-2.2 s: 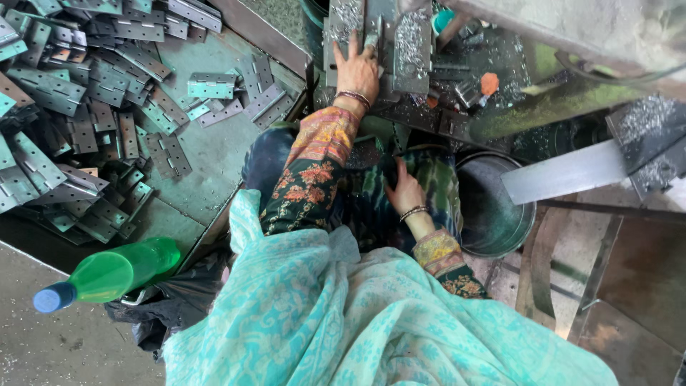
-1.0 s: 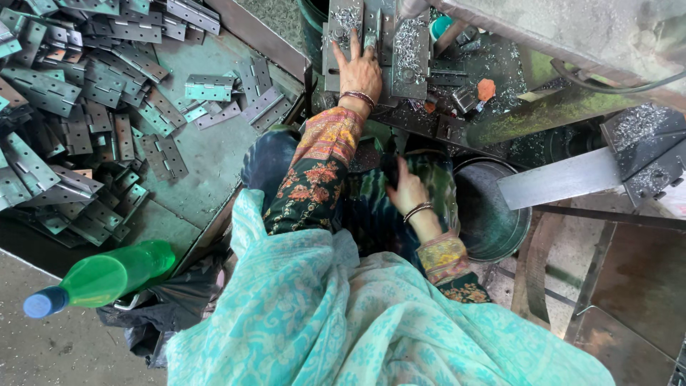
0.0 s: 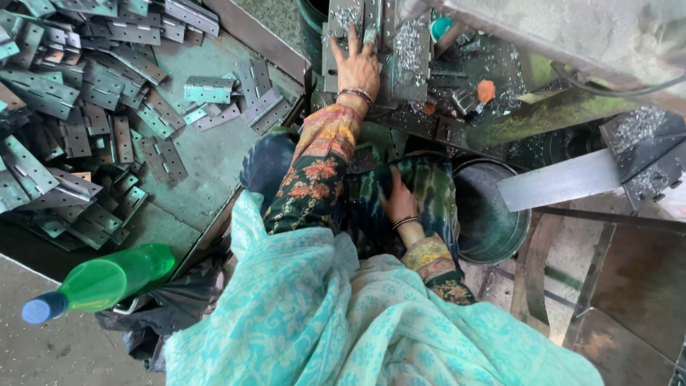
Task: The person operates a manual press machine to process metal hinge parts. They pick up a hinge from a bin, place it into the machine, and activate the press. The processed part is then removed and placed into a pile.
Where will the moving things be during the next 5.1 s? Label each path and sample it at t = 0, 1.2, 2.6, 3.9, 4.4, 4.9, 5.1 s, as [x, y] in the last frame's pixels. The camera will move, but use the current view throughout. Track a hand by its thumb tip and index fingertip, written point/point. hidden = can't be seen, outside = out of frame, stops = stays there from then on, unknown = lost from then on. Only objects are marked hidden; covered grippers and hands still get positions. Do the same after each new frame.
bent metal lever with black wrapped grip: [385, 180] [414, 129] [405, 125] [403, 131] [402, 124] [405, 124] [397, 127]
steel butt hinge: [377, 21] [501, 54] stops
left hand: [378, 64]/[371, 57] [359, 208]/[376, 184] [345, 157]/[364, 137] [352, 174]/[368, 156] [356, 168]/[373, 153] [354, 173]/[373, 155] [337, 176]/[358, 158]
right hand: [380, 190]/[395, 162] [408, 153]/[424, 122] [400, 165]/[414, 123] [394, 156]/[408, 119] [391, 154]/[403, 123] [389, 153]/[399, 126] [389, 152]/[400, 128]

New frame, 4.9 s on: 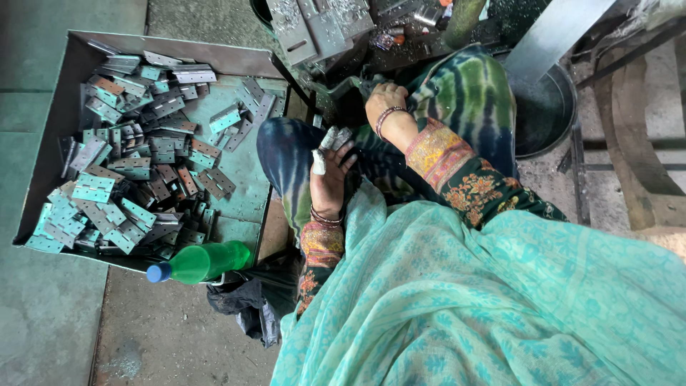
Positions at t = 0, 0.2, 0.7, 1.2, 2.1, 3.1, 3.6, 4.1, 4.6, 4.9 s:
bent metal lever with black wrapped grip: [371, 89] [365, 96] [354, 85] [356, 78] [377, 98] [380, 103] [373, 108] [367, 115] [370, 117] [377, 124]
steel butt hinge: [217, 182] [217, 182] [217, 182] [217, 182] [217, 182] [217, 182] [217, 182] [227, 204] [228, 136] [317, 63]
left hand: [317, 154]/[335, 131] [305, 163]/[324, 140] [312, 189]/[329, 163] [319, 175]/[334, 152] [330, 179]/[345, 158] [307, 182]/[333, 159] [212, 166]/[216, 139] [233, 207]/[212, 217] [231, 144]/[208, 129] [327, 79]/[328, 56]
right hand: [371, 121]/[369, 94] [370, 121]/[369, 95] [366, 102]/[367, 75] [373, 108]/[366, 72] [393, 134]/[388, 89] [393, 136]/[387, 92] [383, 135]/[378, 94] [379, 139]/[372, 101] [383, 142]/[376, 105] [385, 143]/[376, 107]

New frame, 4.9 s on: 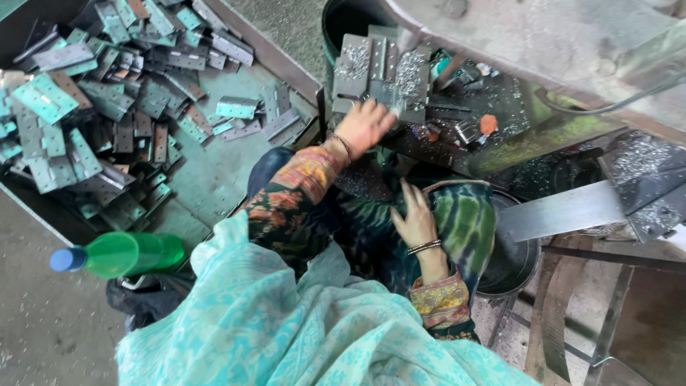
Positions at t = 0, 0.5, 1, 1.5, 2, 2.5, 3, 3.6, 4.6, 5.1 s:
bent metal lever with black wrapped grip: [394, 191] [394, 180] [384, 172] [385, 167] [378, 189] [375, 186] [379, 184] [382, 174] [384, 169] [383, 157]
steel butt hinge: [381, 110] [374, 98] [379, 72] [379, 69] [378, 67] [374, 64] [378, 67] [377, 56] [374, 101] [370, 98]
left hand: [378, 127]/[392, 112] [374, 131]/[377, 111] [378, 113]/[379, 101] [378, 111]/[378, 102] [373, 113]/[376, 95] [372, 102]/[370, 93] [371, 96]/[367, 95] [374, 93]/[371, 82] [368, 132]/[368, 119] [361, 109]/[362, 96]
right hand: [391, 210]/[403, 178] [389, 204]/[403, 170] [381, 200]/[398, 172] [384, 196]/[400, 171] [374, 205]/[392, 183] [374, 201]/[392, 179] [377, 202]/[394, 180] [383, 197]/[400, 172] [383, 189]/[399, 162] [387, 169]/[399, 149]

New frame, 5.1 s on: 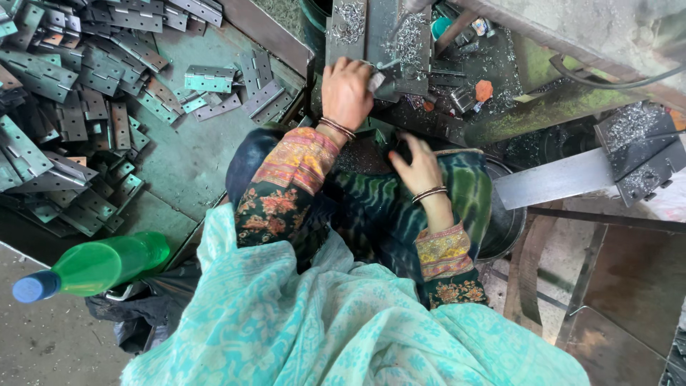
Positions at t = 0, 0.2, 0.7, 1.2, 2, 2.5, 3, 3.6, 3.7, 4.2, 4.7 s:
bent metal lever with black wrapped grip: [401, 151] [402, 157] [402, 157] [405, 149] [395, 163] [387, 171] [383, 168] [387, 167] [384, 170] [387, 160] [387, 160]
steel butt hinge: [377, 77] [408, 87] [386, 81] [377, 66] [382, 48] [383, 38] [380, 28] [382, 23] [383, 26] [376, 15] [376, 15]
left hand: [366, 89]/[367, 73] [389, 77]/[385, 72] [372, 80]/[367, 60] [376, 97]/[369, 90] [377, 82]/[371, 77] [381, 77]/[375, 68] [375, 61]/[374, 51] [383, 60]/[374, 54] [382, 61]/[374, 54] [297, 55]/[284, 38] [264, 112]/[251, 91]
right hand: [394, 155]/[406, 132] [419, 114]/[432, 97] [393, 118]/[387, 94] [395, 148]/[401, 122] [389, 181]/[409, 150] [379, 184]/[398, 159] [377, 179]/[395, 156] [382, 178]/[397, 151] [377, 178]/[393, 152] [389, 182]/[397, 144] [387, 178]/[392, 141]

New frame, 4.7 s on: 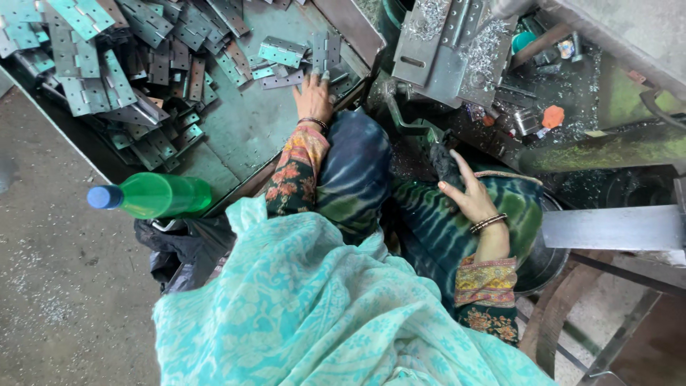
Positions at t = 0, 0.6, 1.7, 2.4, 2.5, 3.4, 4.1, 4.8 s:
bent metal lever with black wrapped grip: [445, 165] [454, 163] [461, 178] stops
steel butt hinge: [339, 84] [327, 60] [518, 73] [522, 49] [515, 47] [515, 37] [518, 42] [521, 46]
left hand: [330, 98]/[324, 76] [323, 73]/[312, 41] [439, 86]/[433, 62] stops
right hand: [439, 184]/[452, 149] [450, 179]/[468, 143] [513, 87]/[527, 74] [516, 62]/[535, 50] [507, 62]/[525, 48] [515, 58]/[525, 44] [539, 43]/[543, 37] [523, 61]/[531, 59]

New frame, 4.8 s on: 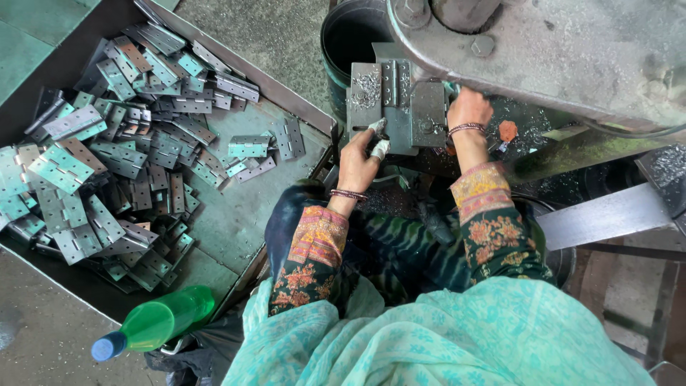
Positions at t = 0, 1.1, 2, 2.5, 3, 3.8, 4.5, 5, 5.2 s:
bent metal lever with black wrapped grip: [434, 222] [434, 222] [402, 226] [408, 211] [408, 208] [403, 222] [404, 219] [410, 215] [408, 223]
steel butt hinge: [451, 88] [396, 144] [388, 121] [391, 113] [391, 106] [390, 102] [389, 93] [392, 88] [394, 89]
left hand: [382, 148]/[373, 129] [393, 172]/[389, 152] [391, 147]/[385, 141] [392, 132]/[386, 123] [391, 131]/[384, 123] [388, 138]/[386, 130] [389, 128]/[384, 118] [390, 124]/[385, 116] [393, 120]/[388, 108]
right hand: [459, 98]/[465, 94] [403, 174]/[417, 139] [397, 240]/[411, 211] [409, 232]/[419, 199] [410, 229]/[420, 197] [399, 234]/[412, 207] [400, 233]/[412, 207] [409, 236]/[420, 206] [402, 238]/[414, 211]

